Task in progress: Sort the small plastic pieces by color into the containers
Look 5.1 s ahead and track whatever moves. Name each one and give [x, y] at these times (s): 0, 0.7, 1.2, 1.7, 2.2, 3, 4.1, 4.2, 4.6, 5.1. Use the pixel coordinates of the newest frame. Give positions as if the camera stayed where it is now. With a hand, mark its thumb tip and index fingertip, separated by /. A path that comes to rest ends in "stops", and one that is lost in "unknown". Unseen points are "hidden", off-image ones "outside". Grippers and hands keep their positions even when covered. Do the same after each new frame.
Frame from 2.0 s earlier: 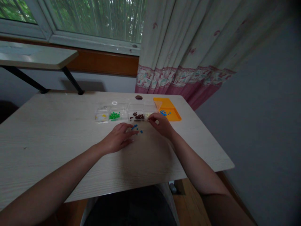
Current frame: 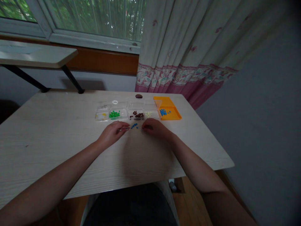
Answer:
small blue plastic piece: [134, 125] [134, 125] [134, 125] [134, 125] [134, 125] [134, 125] hidden hidden [142, 118] [161, 111]
right hand: [144, 129]/[143, 129] [169, 108]/[167, 109] [142, 123]/[139, 123] [133, 131]/[132, 130] [153, 113]/[151, 113] [160, 110]/[158, 109] [137, 128]/[135, 127] [137, 129]/[135, 127] [144, 119]/[144, 119] [163, 111]/[163, 112]

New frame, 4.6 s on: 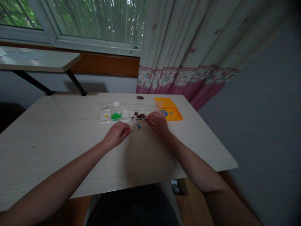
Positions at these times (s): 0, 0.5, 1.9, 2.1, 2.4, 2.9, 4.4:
small blue plastic piece: [144, 119] [163, 112] hidden hidden hidden hidden hidden
small blue plastic piece: [139, 126] [139, 126] [154, 114] [159, 111] [162, 111] hidden hidden
left hand: [131, 131]/[129, 132] [130, 130]/[130, 127] [135, 139]/[141, 129] [134, 140]/[141, 130] [135, 140]/[140, 131] [134, 138]/[139, 130] [131, 132]/[130, 132]
right hand: [146, 120]/[145, 120] [165, 112]/[164, 113] [154, 114]/[153, 114] [160, 111]/[158, 111] [165, 110]/[163, 111] [165, 113]/[164, 112] [148, 117]/[147, 118]

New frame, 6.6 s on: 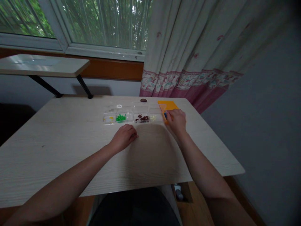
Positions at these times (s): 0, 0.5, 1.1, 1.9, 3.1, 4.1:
left hand: [137, 136]/[136, 136] [137, 129]/[135, 134] [131, 126]/[134, 125] [113, 121]/[111, 107] [111, 119]/[114, 113] [111, 119]/[113, 114]
right hand: [165, 113]/[164, 113] [137, 133]/[138, 131] [150, 123]/[148, 122] [154, 109]/[151, 105] [143, 110]/[141, 104] [156, 131]/[157, 121]

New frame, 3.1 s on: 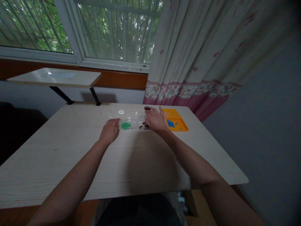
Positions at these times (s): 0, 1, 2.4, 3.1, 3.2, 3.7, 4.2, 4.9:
orange plastic box: [175, 121] [175, 121] hidden [179, 129] stops
clear box of pale pieces: hidden [159, 127] [159, 127] [169, 119] [177, 118] [179, 126] stops
clear box of brown pieces: [145, 124] [146, 125] [146, 125] [146, 125] [146, 125] [146, 125] [178, 120] [179, 124]
clear box for green pieces: [129, 124] [129, 124] [129, 124] [129, 124] [129, 124] [129, 124] [129, 124] [135, 126]
small clear box of yellow pieces: [114, 121] hidden hidden hidden hidden hidden hidden [119, 125]
right hand: [147, 118]/[145, 112] [160, 138]/[161, 128] unknown

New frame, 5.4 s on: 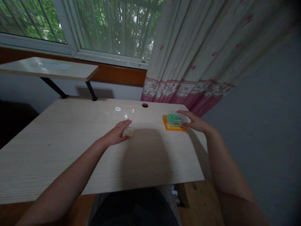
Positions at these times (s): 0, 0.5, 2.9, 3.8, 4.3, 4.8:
clear box for green pieces: [176, 117] [176, 109] stops
small clear box of yellow pieces: [127, 131] [134, 133] [178, 105] stops
bunch of green plastic pieces: [174, 117] [173, 109] stops
left hand: [128, 136]/[131, 122] [134, 139]/[135, 121] [133, 137]/[133, 121] [126, 147]/[126, 132] stops
right hand: [180, 122]/[177, 111] [140, 143]/[135, 126] [183, 115]/[200, 106] unknown

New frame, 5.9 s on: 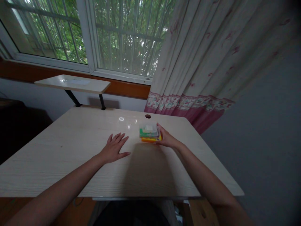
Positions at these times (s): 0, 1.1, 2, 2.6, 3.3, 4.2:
clear box for green pieces: hidden [131, 143] [114, 131] [113, 129] [104, 131] [106, 126]
small clear box of yellow pieces: hidden [145, 156] [138, 156] stops
bunch of green plastic pieces: hidden [131, 147] [121, 138] [116, 133] [105, 132] [107, 131]
left hand: [129, 154]/[128, 138] [129, 143]/[129, 135] [114, 128]/[110, 122] [112, 127]/[108, 121] [103, 123]/[108, 120] [103, 128]/[104, 126]

